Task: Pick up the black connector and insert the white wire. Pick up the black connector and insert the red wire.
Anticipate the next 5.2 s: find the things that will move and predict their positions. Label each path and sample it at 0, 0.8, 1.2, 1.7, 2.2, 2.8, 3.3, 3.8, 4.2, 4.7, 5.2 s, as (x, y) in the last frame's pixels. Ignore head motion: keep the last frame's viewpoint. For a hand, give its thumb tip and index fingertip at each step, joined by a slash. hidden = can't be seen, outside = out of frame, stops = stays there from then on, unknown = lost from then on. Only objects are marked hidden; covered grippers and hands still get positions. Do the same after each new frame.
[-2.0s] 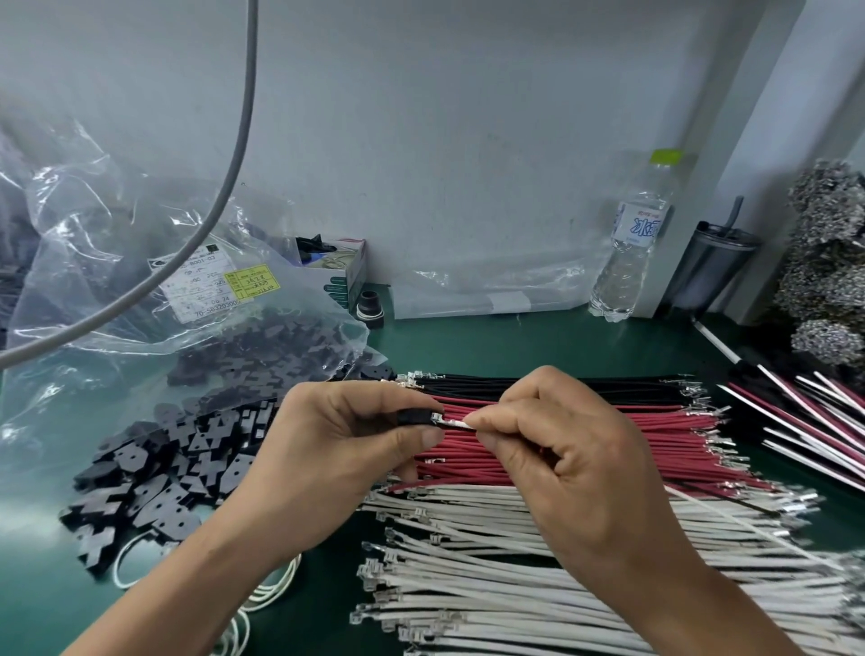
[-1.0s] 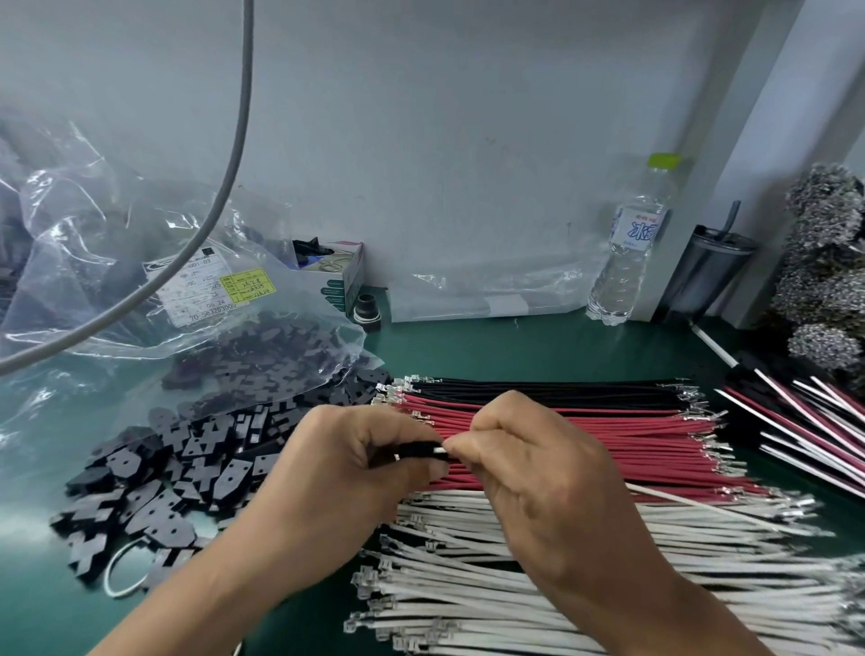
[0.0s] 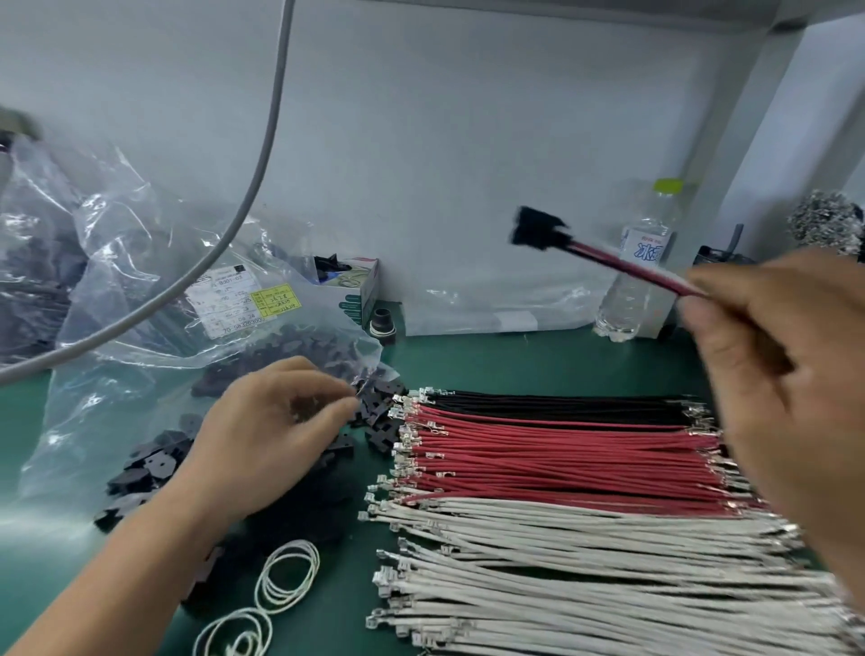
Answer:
black connector: hidden (348, 413) (370, 406) (399, 409) (412, 414) (423, 431) (437, 443) (408, 413) (405, 409) (431, 412) (430, 432)
black wire: hidden hidden (465, 394) (517, 250) (466, 409) (662, 475) (640, 496) (634, 454) (608, 436) (616, 419) hidden
red wire: hidden hidden hidden hidden hidden hidden hidden hidden (479, 438) (639, 461) (662, 458)
left hand: (358, 394)/(359, 398) (355, 444)/(364, 399) (378, 421)/(385, 388) (412, 422)/(403, 397) (426, 437)/(418, 412) (441, 456)/(436, 421) (456, 465)/(449, 431) (422, 427)/(424, 397) (417, 419)/(415, 396) (417, 414)/(428, 408) (424, 427)/(434, 424)
right hand: (699, 293)/(680, 278) (500, 384)/(487, 377) (474, 391)/(473, 391) (532, 263)/(517, 258) (507, 412)/(489, 393) (501, 438)/(476, 427) (480, 441)/(478, 441) (476, 436)/(481, 440) (485, 438)/(479, 444) (494, 420)/(474, 416) (502, 441)/(485, 435)

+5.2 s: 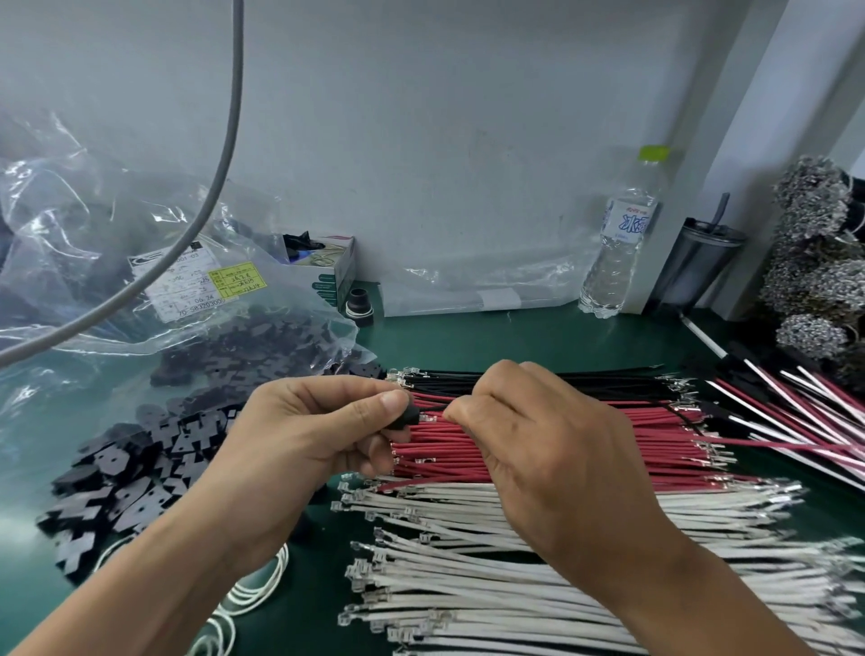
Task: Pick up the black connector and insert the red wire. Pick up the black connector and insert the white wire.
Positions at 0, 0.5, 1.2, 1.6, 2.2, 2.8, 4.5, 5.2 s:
black connector: (404, 415) (411, 423) (402, 418) (399, 417) (417, 432) (418, 442) hidden hidden
red wire: (649, 434) (649, 476) (581, 436) (612, 438) hidden hidden hidden hidden
white wire: hidden hidden (461, 541) (548, 477) (669, 505) (650, 511) hidden hidden
left hand: (397, 410)/(409, 407) (427, 439)/(433, 410) (419, 430)/(424, 405) (409, 441)/(416, 409) (433, 461)/(441, 427) (438, 467)/(446, 438) (335, 453)/(325, 435) (368, 409)/(377, 369)
right hand: (483, 422)/(464, 417) (463, 420)/(471, 431) (450, 537)/(455, 518) (492, 457)/(482, 466) (489, 436)/(478, 443) (471, 439)/(463, 446) (766, 370)/(761, 353) (460, 352)/(452, 351)

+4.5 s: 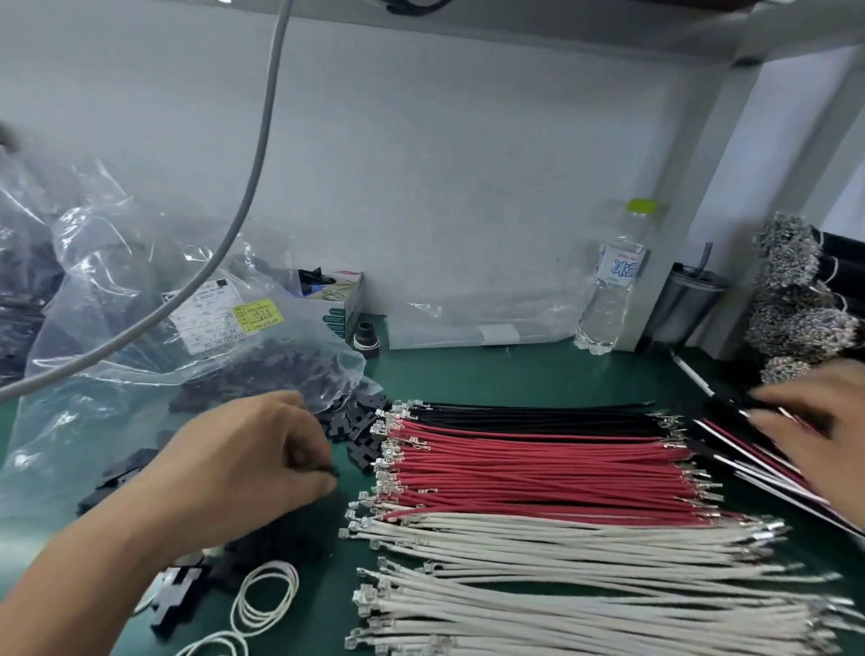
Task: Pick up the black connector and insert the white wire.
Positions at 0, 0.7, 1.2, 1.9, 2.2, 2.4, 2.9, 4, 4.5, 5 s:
black connector: hidden (358, 425) (389, 434) (404, 441) (403, 444) (403, 450) (413, 459) (374, 403) (392, 418) (398, 422)
black wire: hidden (452, 386) (449, 430) (458, 434) (455, 441) (451, 447) (623, 489) (542, 415) hidden hidden
red wire: hidden hidden hidden hidden hidden hidden hidden (453, 449) (628, 473) (621, 477)
left hand: (344, 481)/(335, 464) (376, 440)/(385, 402) (404, 451)/(406, 419) (418, 465)/(420, 425) (421, 471)/(422, 431) (421, 477)/(422, 439) (428, 476)/(430, 444) (381, 418)/(380, 388) (382, 414)/(394, 413) (387, 415)/(404, 419)
right hand: (746, 411)/(740, 396) (462, 386)/(454, 385) (479, 432)/(467, 427) (485, 430)/(477, 426) (488, 436)/(477, 432) (479, 450)/(466, 440) (463, 453)/(462, 455) (473, 448)/(459, 445) (475, 440)/(471, 441) (477, 438)/(468, 443)

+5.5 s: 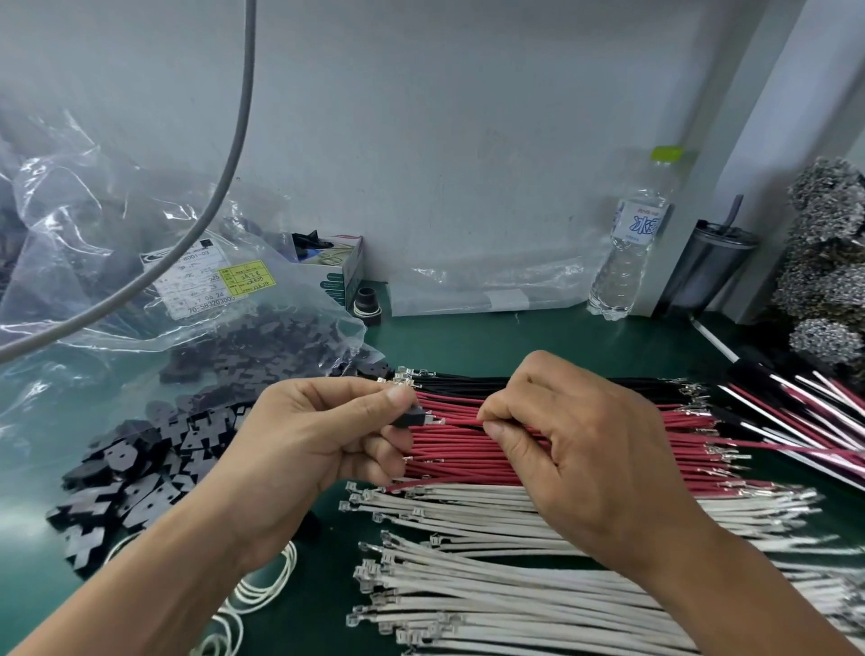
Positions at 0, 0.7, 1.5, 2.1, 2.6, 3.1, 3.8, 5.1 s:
black connector: (409, 417) (407, 416) (391, 401) (380, 397) (397, 406) (399, 411) (417, 441) hidden
red wire: (679, 437) (647, 467) (576, 419) (608, 424) hidden hidden hidden hidden
white wire: hidden hidden (444, 514) (478, 437) (471, 420) (468, 427) (458, 447) hidden
left hand: (402, 399)/(414, 409) (419, 440)/(425, 401) (410, 416)/(409, 384) (397, 415)/(398, 385) (411, 430)/(411, 394) (411, 440)/(417, 405) (436, 463)/(436, 430) unknown
right hand: (490, 414)/(486, 427) (468, 414)/(468, 429) (434, 508)/(439, 495) (489, 440)/(464, 444) (494, 423)/(486, 427) (497, 430)/(485, 440) (468, 440)/(473, 451) unknown

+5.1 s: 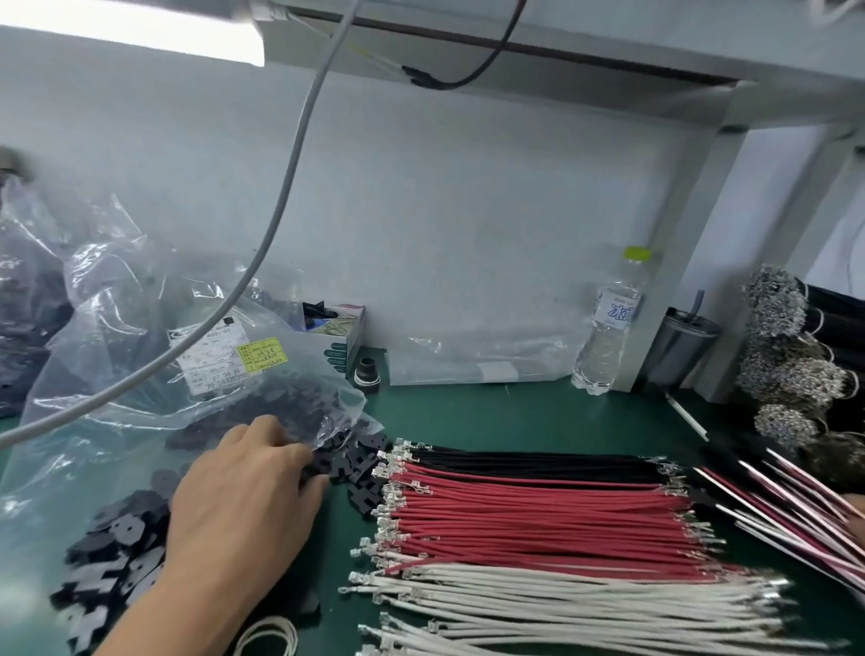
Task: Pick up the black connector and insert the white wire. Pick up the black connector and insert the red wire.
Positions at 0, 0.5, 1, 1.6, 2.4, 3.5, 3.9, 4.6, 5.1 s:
black connector: hidden hidden (327, 449) (336, 454) (413, 490) (426, 514) (426, 510) (391, 467) (387, 451)
black wire: hidden hidden (456, 451) (459, 447) (471, 479) (632, 553) (629, 551) (574, 487) (597, 483)
red wire: hidden hidden hidden hidden hidden hidden hidden (455, 512) (463, 493)

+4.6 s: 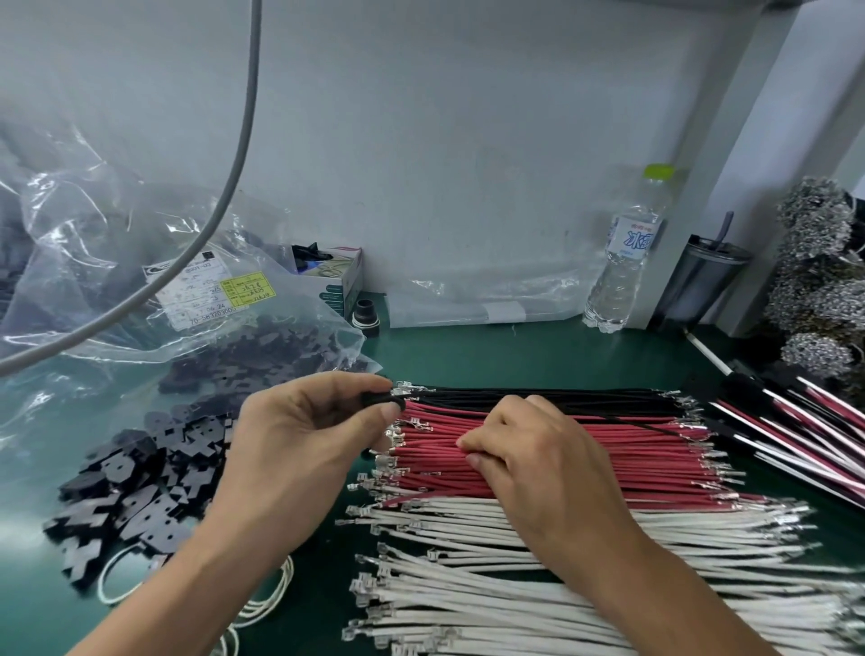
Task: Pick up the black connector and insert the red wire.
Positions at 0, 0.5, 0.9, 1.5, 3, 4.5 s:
black connector: (383, 400) (378, 384) (395, 397) (409, 413) (391, 422) (415, 450)
black wire: (581, 415) (606, 409) hidden hidden hidden hidden
red wire: (456, 448) (462, 427) (671, 476) (674, 495) (590, 436) hidden
white wire: hidden hidden hidden hidden (453, 504) (449, 454)
left hand: (395, 414)/(393, 390) (373, 394)/(376, 368) (384, 402)/(391, 387) (394, 404)/(416, 408) (410, 440)/(418, 397) (436, 479)/(445, 438)
right hand: (461, 455)/(452, 444) (490, 427)/(472, 422) (495, 431)/(489, 424) (489, 421)/(476, 412) (456, 498)/(465, 500) (461, 436)/(440, 441)

